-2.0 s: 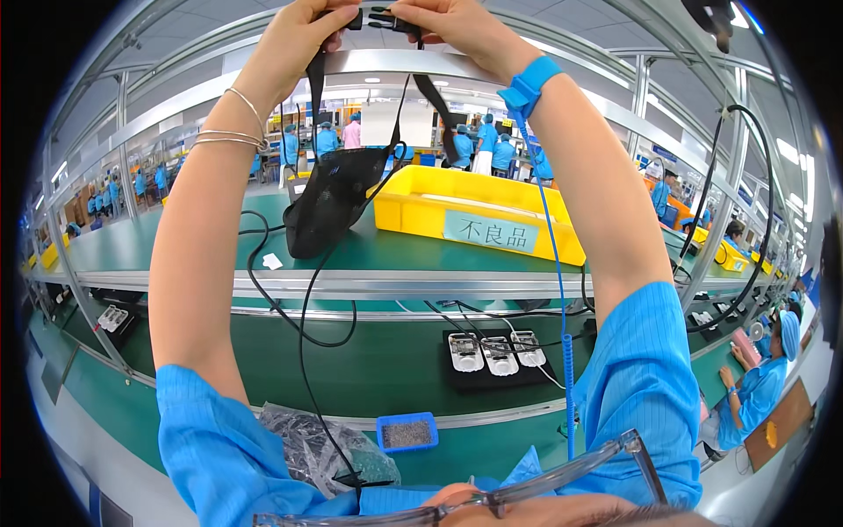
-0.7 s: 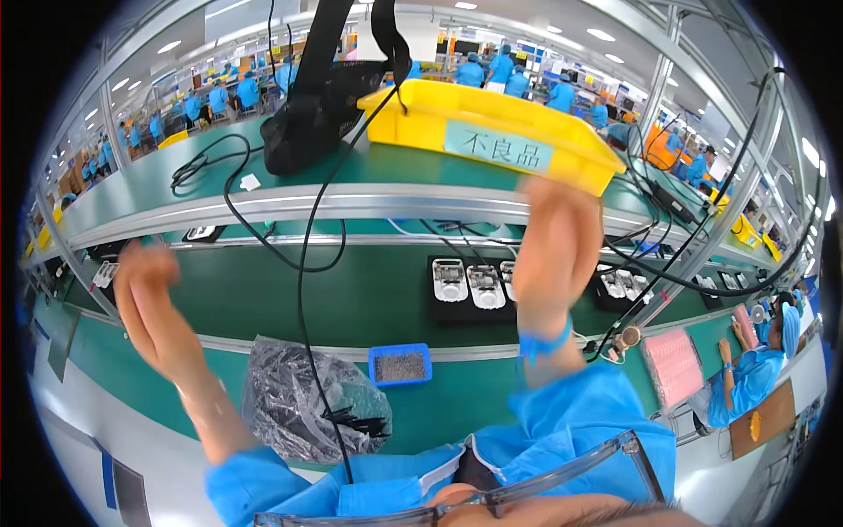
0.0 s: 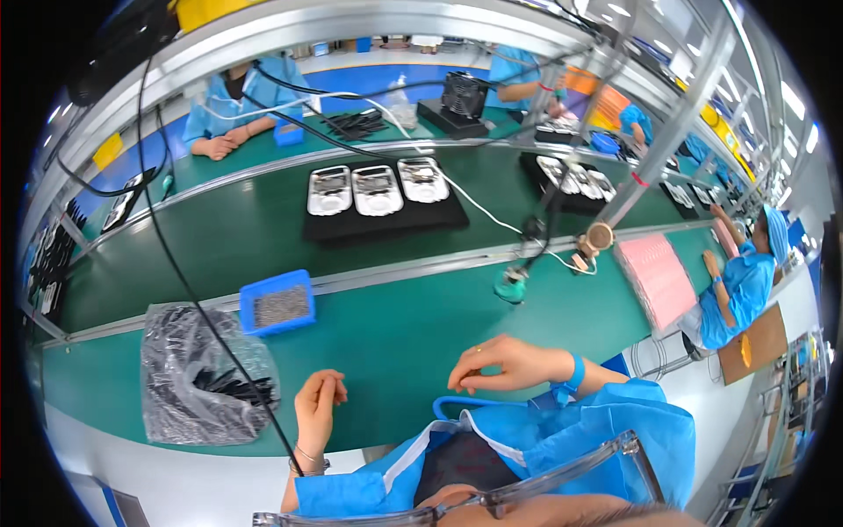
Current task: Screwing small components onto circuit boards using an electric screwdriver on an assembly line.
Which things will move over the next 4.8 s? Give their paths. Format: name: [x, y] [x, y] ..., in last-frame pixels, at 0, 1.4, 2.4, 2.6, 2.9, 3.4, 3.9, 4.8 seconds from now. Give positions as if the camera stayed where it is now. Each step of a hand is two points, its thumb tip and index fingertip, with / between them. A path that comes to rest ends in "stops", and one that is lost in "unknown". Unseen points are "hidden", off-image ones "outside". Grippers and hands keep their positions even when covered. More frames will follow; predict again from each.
green and black electric screwdriver: [512, 282] [663, 274] [644, 249] [653, 252] [662, 260] [668, 261] [646, 257] [671, 235]
left hand: [328, 381]/[340, 381] outside [284, 316]/[280, 314] [292, 304]/[275, 306] [278, 308]/[274, 308] [284, 296]/[283, 295] [531, 311]/[527, 304] [540, 266]/[541, 260]
right hand: [469, 382]/[456, 382] [641, 296]/[641, 263] [622, 279]/[630, 253] [630, 284]/[635, 260] [634, 288]/[641, 264] [636, 284]/[645, 261] [627, 290]/[631, 264] [657, 270]/[659, 246]

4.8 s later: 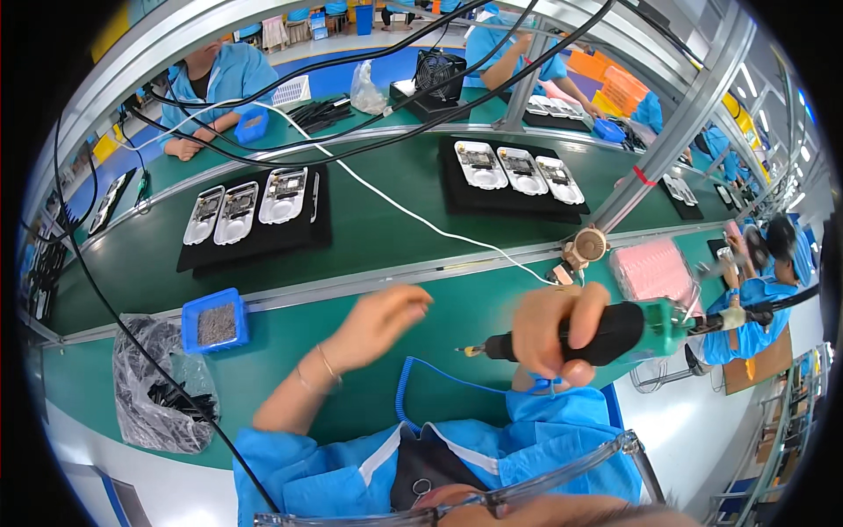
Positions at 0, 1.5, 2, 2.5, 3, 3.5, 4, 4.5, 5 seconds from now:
green and black electric screwdriver: [613, 333] [643, 339] [635, 306] [670, 303] [713, 352] [611, 315] [544, 287] [503, 267] [528, 210]
black tray with three white circuit board housings: [518, 175] [414, 238] [399, 328] [396, 337] stops
thin black strip component: hidden hidden hidden hidden hidden hidden [174, 383] [278, 353] [413, 250]
left hand: [422, 314]/[429, 303] [342, 308]/[340, 290] [320, 409]/[316, 378] [384, 434]/[393, 420] [436, 470]/[450, 453] [207, 390]/[206, 381] [211, 365]/[208, 361] [275, 374]/[271, 362] [400, 259]/[401, 252]
right hand: [566, 389]/[582, 348] [587, 374]/[606, 341] [587, 350]/[600, 310] [645, 339]/[653, 295] [685, 375]/[700, 334] [582, 347]/[589, 304] [500, 327]/[500, 294] [463, 298]/[463, 270] [480, 231]/[489, 197]

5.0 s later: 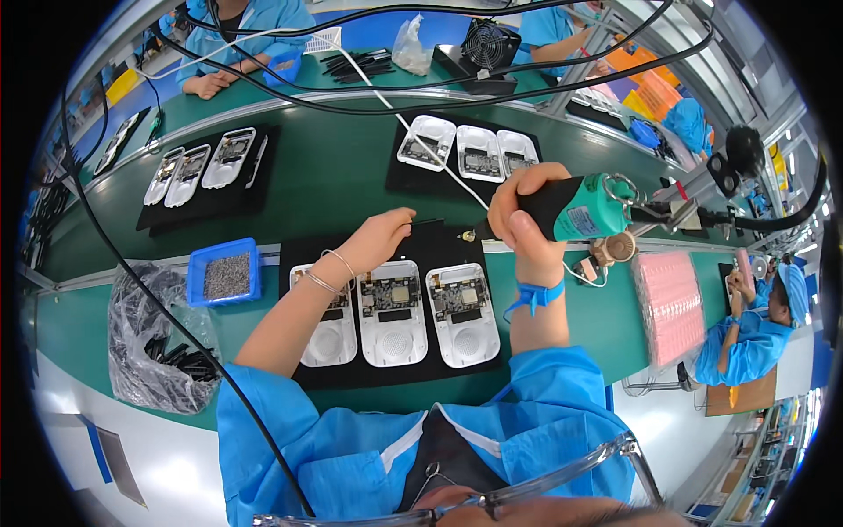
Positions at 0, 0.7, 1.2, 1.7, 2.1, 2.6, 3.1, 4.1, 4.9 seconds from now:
green and black electric screwdriver: [566, 211] [485, 232] [394, 208] [371, 212] [363, 215] [349, 209] [367, 217] [537, 229] [544, 260]
thin black strip component: [423, 221] [323, 265] [334, 281] hidden hidden hidden hidden [337, 281] [337, 281]
left hand: [407, 229]/[409, 221] [310, 286]/[320, 274] [324, 292]/[327, 278] [342, 291]/[345, 275] [343, 290]/[347, 273] [344, 286]/[347, 271] [341, 289]/[346, 273] [236, 260]/[234, 258] [441, 319]/[433, 309]
right hand: [507, 223]/[524, 186] [427, 258]/[431, 233] [353, 239]/[354, 215] [334, 239]/[334, 217] [331, 239]/[331, 219] [320, 237]/[324, 222] [334, 241]/[336, 227] [510, 257]/[502, 200] [509, 294]/[503, 247]

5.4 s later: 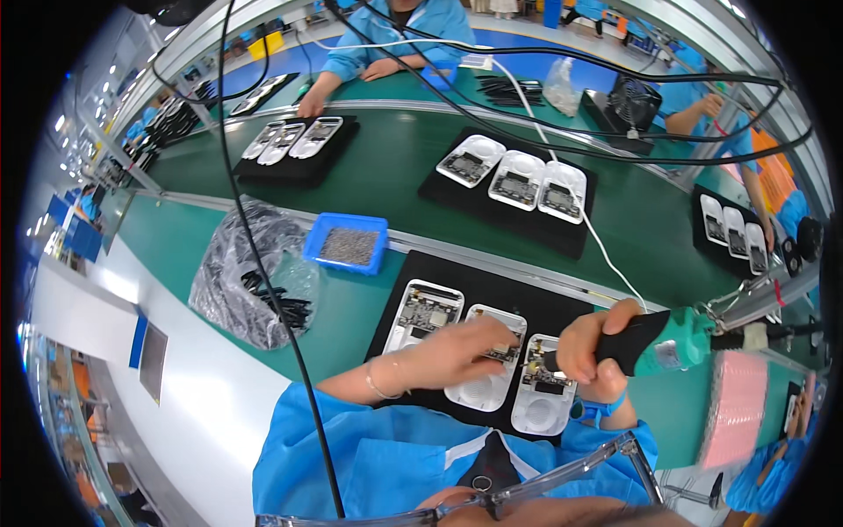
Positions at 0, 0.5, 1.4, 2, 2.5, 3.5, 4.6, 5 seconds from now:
green and black electric screwdriver: [645, 344] [666, 346] [687, 325] [624, 290] [607, 292] [588, 276] [659, 323] [662, 324]
thin black strip component: hidden hidden [467, 257] [513, 317] hidden hidden [511, 317] [511, 317]
left hand: [497, 365]/[507, 342] [303, 298]/[302, 287] [468, 262]/[467, 252] [492, 327]/[508, 316] [509, 330]/[527, 316] [517, 331]/[530, 317] [367, 235]/[365, 231] [517, 341]/[514, 332]
right hand: [613, 379]/[622, 328] [627, 367]/[635, 321] [647, 335]/[655, 293] [575, 297]/[585, 266] [561, 297]/[574, 269] [548, 282]/[559, 268] [606, 321]/[625, 291] [617, 336]/[628, 302]

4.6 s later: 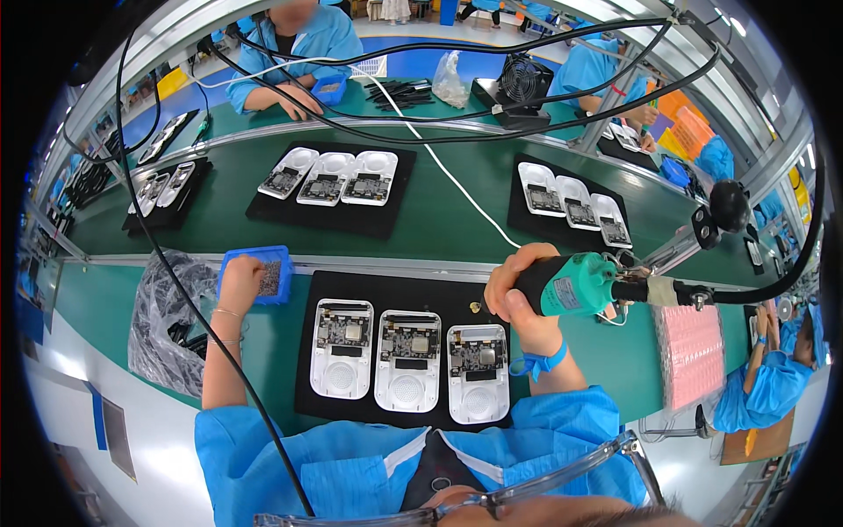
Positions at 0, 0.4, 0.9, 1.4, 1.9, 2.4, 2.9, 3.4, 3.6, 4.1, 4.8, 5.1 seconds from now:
green and black electric screwdriver: [560, 286] [560, 286] [558, 288] [544, 310] [560, 300] [568, 297] [567, 293] [610, 290] [616, 297] [608, 296] [586, 293] [565, 288]
thin black strip component: hidden hidden hidden hidden hidden hidden hidden [350, 301] [406, 288] hidden hidden hidden
left hand: [263, 271]/[262, 266] [424, 340]/[419, 332] [449, 349]/[443, 342] [424, 364]/[427, 344] [223, 348]/[219, 332] [220, 319]/[220, 308] [194, 306]/[193, 297] [341, 296]/[347, 282] [395, 287]/[393, 283] [410, 291]/[416, 282] [486, 335]/[493, 326] [490, 335]/[503, 320]
right hand: [501, 298]/[514, 264] [511, 310]/[517, 273] [508, 318]/[509, 277] [506, 343]/[506, 301] [516, 329]/[517, 288] [527, 323]/[526, 282] [520, 317]/[522, 278] [574, 299]/[577, 265] [582, 306]/[588, 273] [564, 307]/[574, 276] [539, 305]/[546, 282] [524, 299]/[534, 276]

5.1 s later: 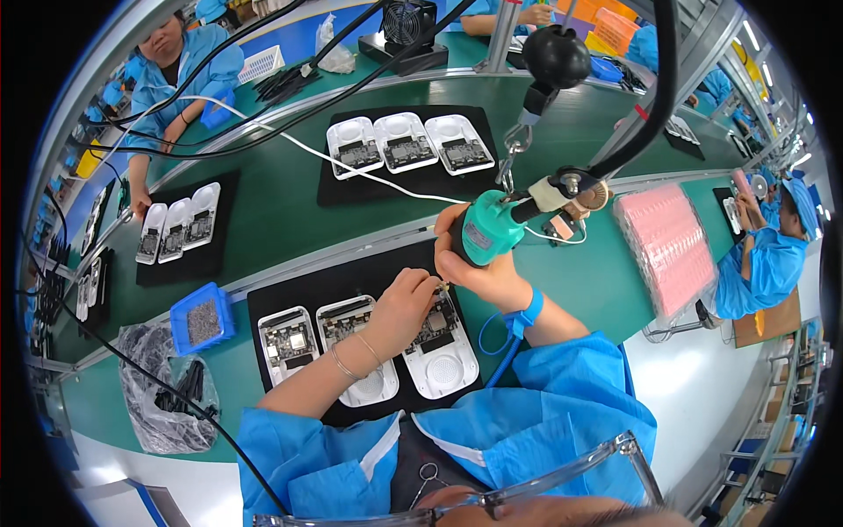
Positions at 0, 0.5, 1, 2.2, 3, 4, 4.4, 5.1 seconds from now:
green and black electric screwdriver: [483, 231] [480, 221] [475, 217] [470, 247] [464, 266] [412, 250] [387, 257] [382, 254]
left hand: [432, 302]/[439, 283] [436, 298]/[437, 282] [438, 297]/[438, 278] [208, 304]/[208, 301] [392, 339]/[388, 330] unknown
right hand: [439, 258]/[442, 228] [438, 249]/[443, 222] [434, 244]/[440, 223] [410, 288]/[411, 239] [399, 318]/[393, 270] [369, 284]/[369, 259] [356, 292]/[356, 267] [344, 298]/[338, 269]

